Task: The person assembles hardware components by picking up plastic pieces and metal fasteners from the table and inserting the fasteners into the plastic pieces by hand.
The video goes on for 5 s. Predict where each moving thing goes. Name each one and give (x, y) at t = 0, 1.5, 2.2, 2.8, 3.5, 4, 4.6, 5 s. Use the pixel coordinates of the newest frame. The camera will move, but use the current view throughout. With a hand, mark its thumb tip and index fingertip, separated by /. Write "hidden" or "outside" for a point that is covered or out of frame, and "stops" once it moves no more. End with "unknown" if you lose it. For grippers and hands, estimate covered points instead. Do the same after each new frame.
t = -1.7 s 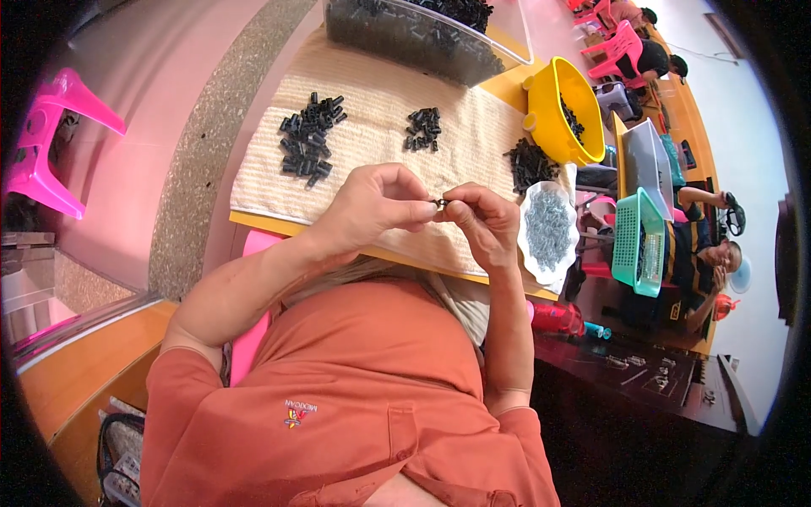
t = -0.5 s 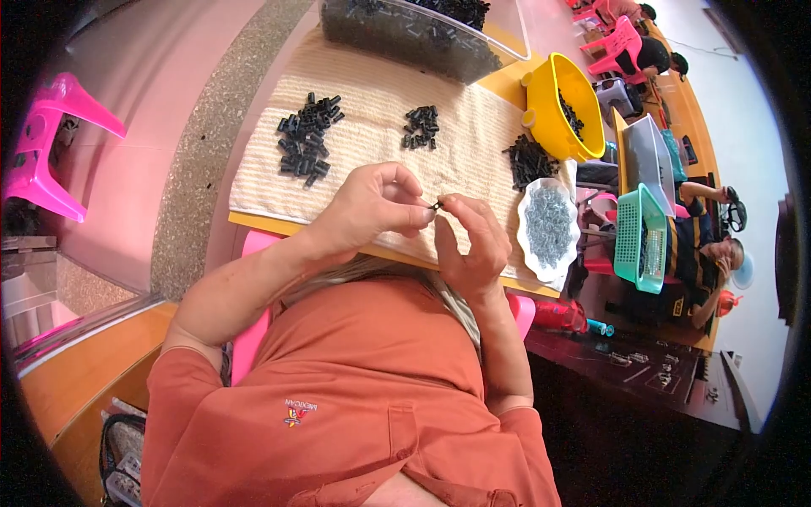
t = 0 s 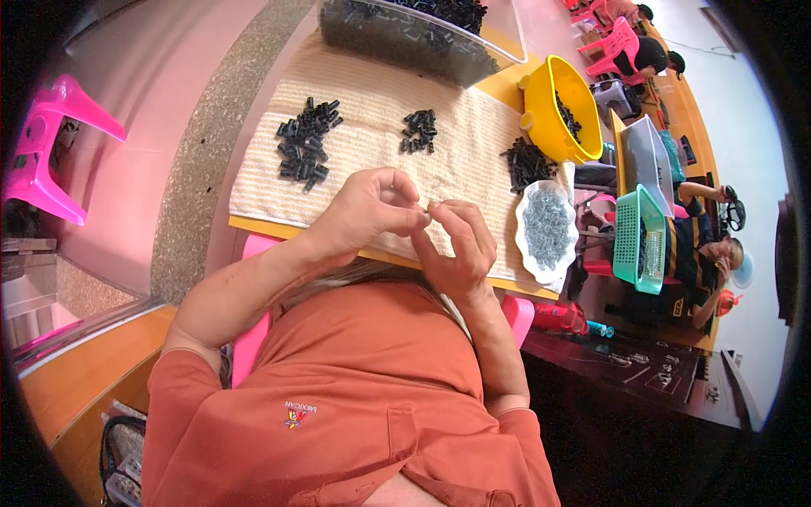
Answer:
left hand: (424, 218)/(415, 204) (430, 215)/(424, 209) (336, 157)/(326, 152) (323, 154)/(323, 156) (328, 136)/(315, 127) (331, 128)/(319, 126) (322, 116)/(309, 119) (317, 112)/(302, 115)
right hand: (419, 221)/(435, 205) (562, 130)/(570, 119) (452, 178)/(455, 166) (444, 175)/(446, 164) (347, 123)/(344, 109) (338, 124)/(341, 113) (333, 127)/(339, 115) (329, 126)/(336, 119)

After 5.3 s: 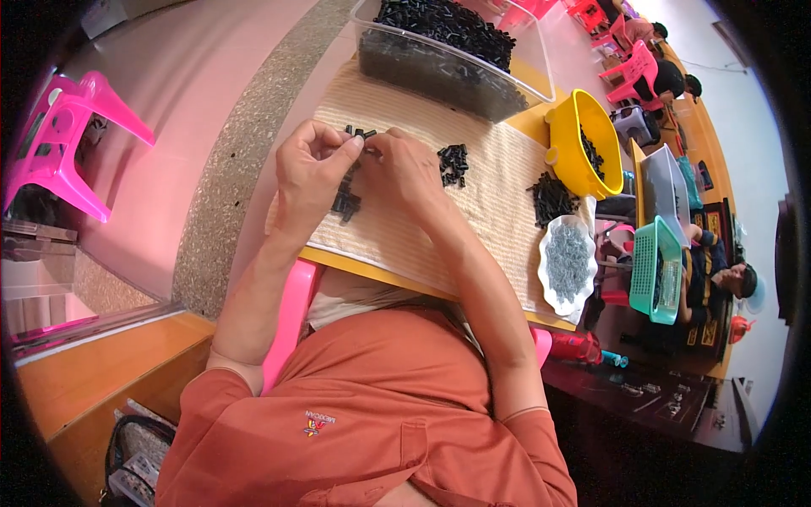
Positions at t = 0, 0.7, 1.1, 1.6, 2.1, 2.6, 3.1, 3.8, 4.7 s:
small black plastic plug: hidden (423, 164) (470, 163) (474, 178) stops
black plastic sleeve: hidden (364, 136) (376, 144) (400, 173) (426, 190) hidden hidden hidden (447, 215)
left hand: (357, 141)/(343, 145) (366, 146)/(361, 137) (376, 156)/(377, 144) (399, 184)/(401, 168) (420, 197)/(423, 183) (435, 200)/(441, 189) (447, 202)/(451, 191) (438, 213)/(441, 204) (442, 221)/(444, 214)
right hand: (372, 156)/(373, 150) (423, 170)/(424, 164) (473, 170)/(475, 157) (503, 201)/(507, 191) (508, 218)/(512, 209) (499, 229)/(501, 218) (471, 223)/(466, 211) (473, 230)/(478, 223) (475, 229)/(473, 222)

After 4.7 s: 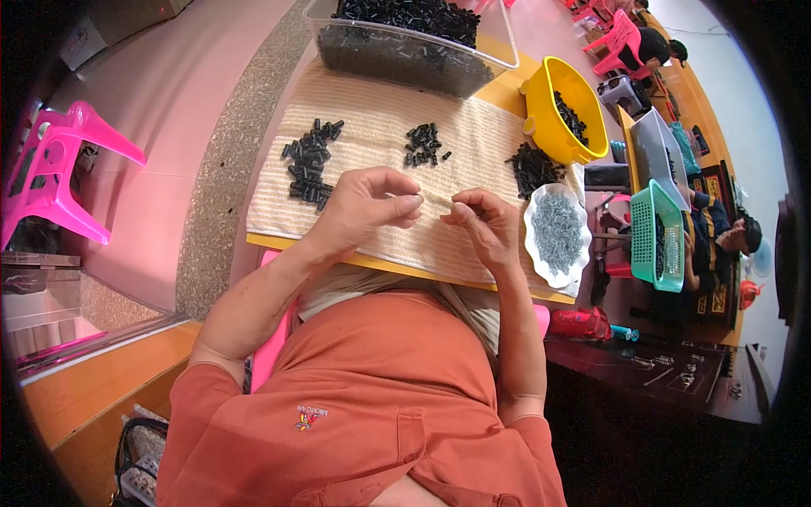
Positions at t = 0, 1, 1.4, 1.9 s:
black plastic sleeve: (419, 194) (427, 218) (426, 212) (423, 209)
small metal fastener: (451, 204) (433, 219) (429, 213) (426, 210)
left hand: (415, 200)/(417, 193) (424, 228)/(425, 206) (423, 218)/(420, 205) (425, 216)/(420, 205)
right hand: (454, 206)/(452, 200) (435, 226)/(432, 221) (444, 210)/(439, 195) (453, 162)/(449, 155)

